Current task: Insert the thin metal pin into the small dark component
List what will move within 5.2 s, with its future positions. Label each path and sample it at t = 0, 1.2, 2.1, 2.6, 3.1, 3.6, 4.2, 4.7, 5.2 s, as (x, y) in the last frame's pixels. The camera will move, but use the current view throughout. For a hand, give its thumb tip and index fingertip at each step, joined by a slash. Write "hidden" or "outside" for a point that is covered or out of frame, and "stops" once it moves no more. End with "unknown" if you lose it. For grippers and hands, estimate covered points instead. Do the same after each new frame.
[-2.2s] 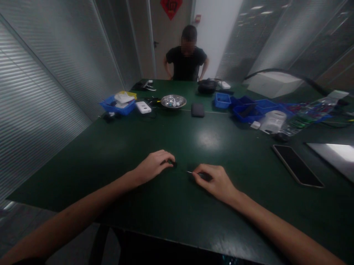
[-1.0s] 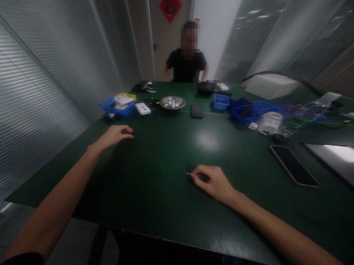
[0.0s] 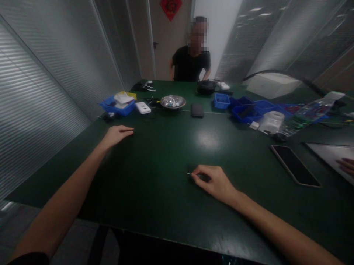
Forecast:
small dark round component: (131, 132) (181, 170) (183, 174) (137, 139) (132, 138) stops
left hand: (133, 133)/(133, 130) (183, 177)/(190, 164) (180, 178)/(191, 167) (136, 142)/(138, 132) (125, 142)/(124, 138) (125, 135)/(125, 133) (130, 137)/(130, 133) (132, 137)/(131, 134) (134, 138)/(132, 136)

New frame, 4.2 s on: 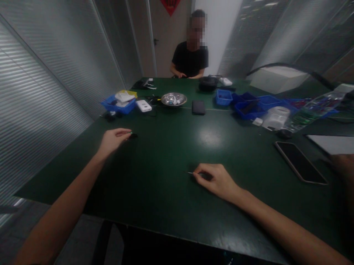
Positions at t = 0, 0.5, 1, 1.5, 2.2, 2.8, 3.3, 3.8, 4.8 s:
small dark round component: (133, 135) (134, 135) (135, 136) (135, 135) (190, 167) (188, 168) (188, 170) (137, 136) (131, 135)
thin metal pin: (191, 173) (191, 173) (191, 173) (192, 174) (198, 168) stops
left hand: (131, 135)/(131, 131) (133, 135)/(132, 132) (135, 136)/(133, 134) (134, 140)/(138, 138) (193, 172)/(195, 168) (190, 172)/(194, 169) (184, 173)/(192, 171) (135, 138)/(139, 135) (130, 134)/(129, 131)
right hand: (196, 176)/(196, 179) (196, 176)/(196, 179) (197, 176)/(196, 179) (197, 177)/(197, 180) (203, 171)/(203, 174) (201, 172)/(201, 175) stops

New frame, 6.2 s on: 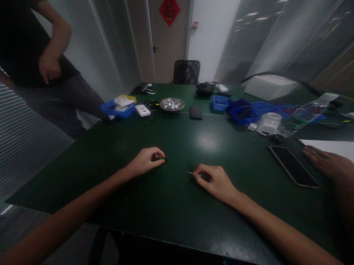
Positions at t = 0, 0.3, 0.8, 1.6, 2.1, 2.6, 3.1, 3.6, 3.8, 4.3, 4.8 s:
small dark round component: (163, 158) (184, 171) (184, 172) (152, 156) (134, 141) stops
left hand: (163, 161)/(164, 159) (185, 176)/(188, 172) (185, 176)/(188, 173) (148, 156)/(153, 154) (129, 144)/(128, 143) (126, 139)/(126, 140) (126, 142)/(126, 142) (131, 139)/(131, 137) (131, 139)/(132, 137) (132, 140)/(133, 138) (134, 141)/(135, 139)

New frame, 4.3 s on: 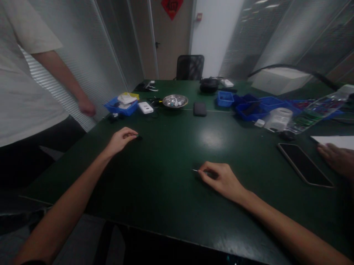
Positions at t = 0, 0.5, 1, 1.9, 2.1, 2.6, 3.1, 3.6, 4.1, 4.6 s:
small dark round component: (138, 138) (139, 138) (140, 137) (188, 169) (188, 169) (188, 169) (185, 173) (143, 139) stops
left hand: (136, 137)/(137, 135) (138, 138)/(138, 136) (140, 136)/(138, 137) (187, 172)/(189, 169) (189, 173)/(192, 169) (188, 173)/(192, 170) (182, 176)/(189, 174) (141, 141)/(145, 137) (132, 141)/(131, 141) (139, 138)/(139, 133)

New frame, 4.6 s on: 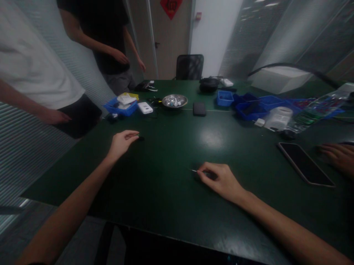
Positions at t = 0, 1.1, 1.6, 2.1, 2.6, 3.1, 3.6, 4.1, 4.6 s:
small dark round component: (141, 138) (141, 138) (142, 137) (186, 168) (189, 170) (189, 171) (148, 144) (136, 141) (136, 141)
left hand: (139, 138)/(138, 134) (140, 138)/(141, 136) (142, 138)/(143, 137) (184, 170)/(190, 167) (189, 173)/(193, 171) (186, 175)/(192, 172) (145, 147)/(150, 144) (131, 142)/(129, 142) (133, 139)/(132, 134)

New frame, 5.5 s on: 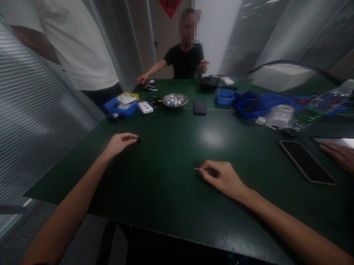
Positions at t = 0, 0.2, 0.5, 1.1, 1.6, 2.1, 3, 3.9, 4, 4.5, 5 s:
small dark round component: (138, 139) (138, 139) (148, 143) (190, 163) (191, 165) (192, 166) (167, 157) (135, 136) stops
left hand: (136, 141)/(137, 137) (136, 141)/(137, 138) (148, 145)/(149, 142) (192, 168)/(193, 165) (192, 170)/(194, 167) (193, 170)/(196, 167) (160, 157)/(168, 155) (131, 138)/(128, 136) (132, 137)/(129, 136) (134, 136)/(132, 132) (135, 137)/(134, 131)

